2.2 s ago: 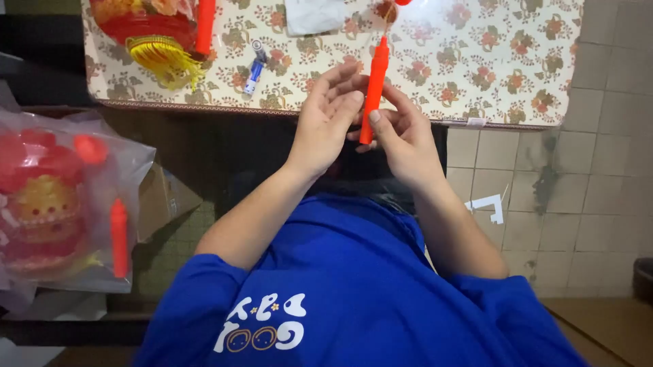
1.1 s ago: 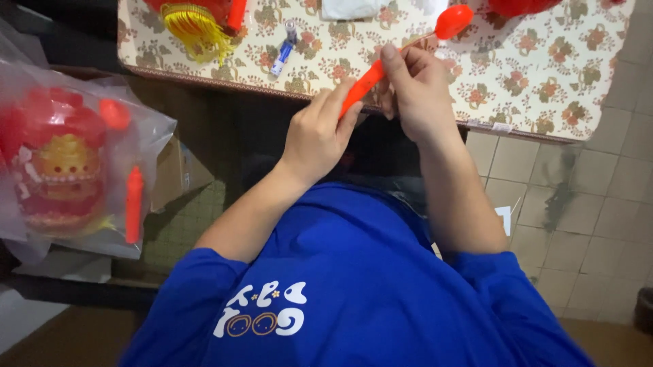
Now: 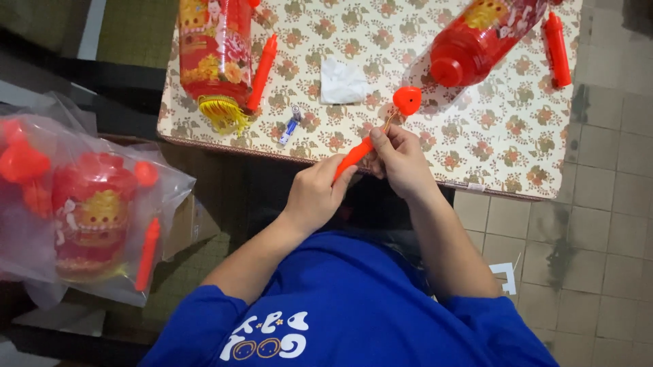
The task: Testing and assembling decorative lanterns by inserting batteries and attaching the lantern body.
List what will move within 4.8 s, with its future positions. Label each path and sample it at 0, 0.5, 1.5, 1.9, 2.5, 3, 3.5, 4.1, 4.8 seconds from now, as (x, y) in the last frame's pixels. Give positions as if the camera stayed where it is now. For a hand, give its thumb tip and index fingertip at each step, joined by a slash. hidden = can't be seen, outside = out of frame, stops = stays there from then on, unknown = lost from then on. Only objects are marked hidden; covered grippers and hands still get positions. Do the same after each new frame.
orange tube lantern handle: (350, 161) (356, 151) (352, 158) (357, 157) (353, 161) (353, 158) (356, 157) (351, 156) (340, 152)
small orange handle cap: (373, 139) (376, 127) (379, 128) (377, 126) (376, 125) (374, 124) (375, 129) (374, 125) (384, 115)
orange heart-shaped lantern piece: (407, 100) (408, 98) (407, 98) (407, 97) (405, 93) (406, 96) (406, 98) (406, 95) (407, 85)
left hand: (355, 169)/(349, 159) (350, 156)/(350, 179) (357, 164)/(351, 162) (349, 150)/(349, 189) (345, 150)/(356, 180) (346, 148)/(348, 185) (350, 162)/(356, 170) (350, 164)/(351, 162) (346, 160)/(337, 147)
right hand: (374, 127)/(371, 146) (376, 125)/(367, 139) (372, 129)/(364, 130) (376, 130)/(369, 119) (373, 134)/(369, 115) (371, 133)/(371, 113) (368, 134)/(365, 126) (368, 132)/(366, 120) (374, 124)/(392, 99)

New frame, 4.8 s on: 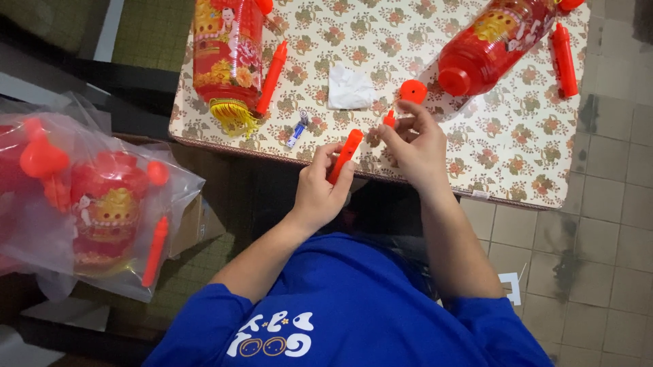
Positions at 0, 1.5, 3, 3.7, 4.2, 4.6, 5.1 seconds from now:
orange tube lantern handle: (345, 156) (264, 156) (351, 133) (345, 130) (346, 135) (340, 129) (347, 148)
small orange handle cap: (389, 120) (369, 135) stops
blue and white battery: (296, 135) (291, 135) (364, 119) hidden hidden hidden hidden
blue and white battery: (304, 117) hidden hidden hidden (357, 120) (349, 118) (351, 125)
left hand: (351, 164)/(342, 151) (272, 165)/(267, 152) (359, 143)/(360, 116) (356, 138)/(360, 114) (358, 140)/(362, 116) (349, 133)/(355, 110) (360, 141)/(361, 132)
right hand: (379, 129)/(398, 105) (298, 120)/(286, 114) (366, 119)/(365, 106) (379, 109)/(362, 89) (352, 113)/(351, 100) (382, 108)/(374, 98) (403, 116)/(411, 113)

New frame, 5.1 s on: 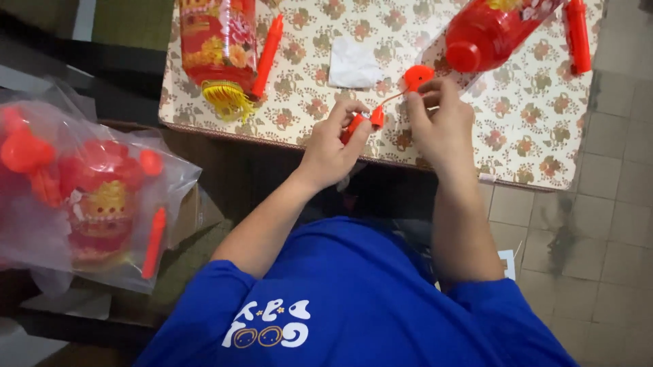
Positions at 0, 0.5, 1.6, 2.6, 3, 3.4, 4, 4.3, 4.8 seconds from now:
orange tube lantern handle: (351, 129) (348, 126) (354, 111) (354, 116) (351, 119) (347, 126) (340, 160) (342, 156) (350, 141)
small orange handle cap: (377, 117) (372, 93) (368, 97) (369, 102) (369, 106) (369, 110) (368, 126) stops
orange heart-shaped lantern piece: (418, 77) (413, 64) (412, 68) (407, 68) (408, 71) (409, 73) (401, 79) stops
left hand: (365, 123)/(366, 112) (361, 123)/(353, 113) (355, 112)/(361, 115) (362, 115)/(363, 121) (363, 121)/(360, 125) (364, 121)/(363, 129) (351, 134)/(366, 139) (359, 135)/(363, 134) (354, 143)/(356, 139)
right hand: (411, 94)/(418, 91) (362, 96)/(365, 101) (364, 106)/(346, 96) (363, 114)/(355, 103) (358, 120)/(355, 105) (353, 124)/(349, 113) (362, 135)/(351, 120) (360, 134)/(353, 118) (357, 137)/(352, 123)

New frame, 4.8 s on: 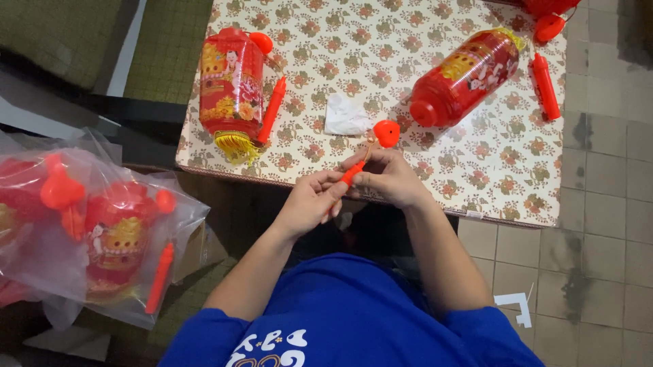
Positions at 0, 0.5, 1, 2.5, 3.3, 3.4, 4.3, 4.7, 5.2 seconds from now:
small orange handle cap: (358, 166) (356, 158) (360, 163) (361, 157) (360, 158) (360, 158) (361, 153) (364, 160) (358, 160)
orange heart-shaped lantern piece: (387, 133) (385, 130) (388, 134) (388, 134) (393, 138) (392, 138) (401, 138) (407, 140) (402, 134)
left hand: (348, 184)/(351, 180) (348, 178)/(350, 171) (352, 184)/(352, 175) (351, 174)/(357, 189) (342, 170)/(349, 192) (348, 173)/(351, 197) (351, 169)/(358, 197) (352, 175)/(360, 205) (349, 177)/(358, 202)
right hand: (350, 178)/(346, 166) (354, 161)/(343, 159) (348, 174)/(343, 165) (352, 161)/(347, 160) (355, 160)/(343, 163) (351, 158)/(349, 164) (361, 154)/(348, 154) (364, 158)/(349, 158) (362, 160)/(346, 162)

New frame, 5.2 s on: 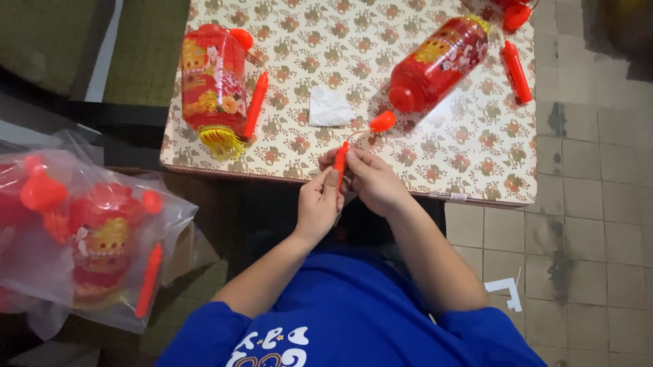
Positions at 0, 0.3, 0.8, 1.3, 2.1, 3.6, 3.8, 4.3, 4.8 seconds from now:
orange tube lantern handle: (338, 173) (353, 185) (358, 188) (348, 170) (343, 181) (349, 186) stops
small orange handle cap: (343, 150) (353, 151) (352, 154) (333, 135) (339, 147) (349, 160) stops
orange heart-shaped lantern piece: (383, 121) (387, 120) (382, 122) (358, 103) (365, 108) (368, 120) stops
left hand: (335, 166)/(345, 191) (317, 141)/(322, 158) (363, 146)/(369, 140) (335, 133)/(337, 122) (340, 139)/(349, 135) (344, 157)/(361, 159) stops
right hand: (346, 148)/(331, 152) (361, 150)/(344, 155) (361, 153)/(347, 170) (335, 152)/(335, 149) (342, 167)/(330, 164) (353, 173)/(341, 198) (352, 174)/(343, 198) (352, 172)/(343, 195) (349, 176)/(341, 192)

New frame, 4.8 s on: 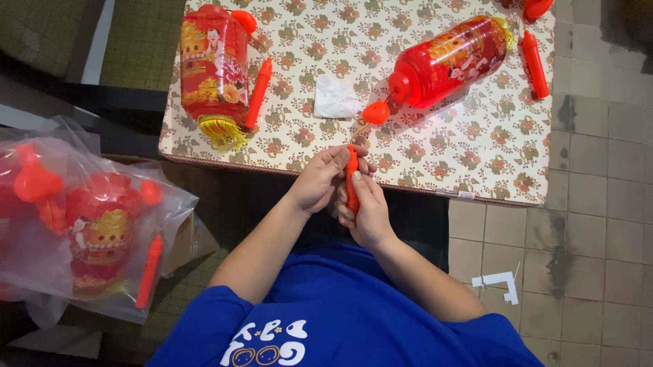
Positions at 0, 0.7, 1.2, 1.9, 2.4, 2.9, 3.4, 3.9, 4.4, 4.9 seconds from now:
orange tube lantern handle: (352, 182) (353, 183) (352, 182) (350, 191) (344, 176) (327, 133) (329, 118) stops
small orange handle cap: (352, 153) (352, 153) (352, 153) (352, 154) (371, 147) (368, 127) (362, 116) stops
orange heart-shaped lantern piece: (375, 112) (375, 112) (375, 112) (375, 112) (388, 107) (395, 113) (386, 90) stops
left hand: (348, 150)/(366, 153) (349, 149)/(365, 152) (348, 150)/(365, 152) (346, 149)/(363, 149) (348, 195)/(332, 149) (313, 138)/(310, 127) (299, 113)/(303, 108) stops
right hand: (354, 170)/(345, 187) (355, 170)/(346, 191) (355, 167)/(347, 188) (353, 178)/(337, 187) (355, 165)/(349, 156) (358, 128)/(353, 128) (373, 116)/(366, 111) (370, 117)/(366, 114) stops

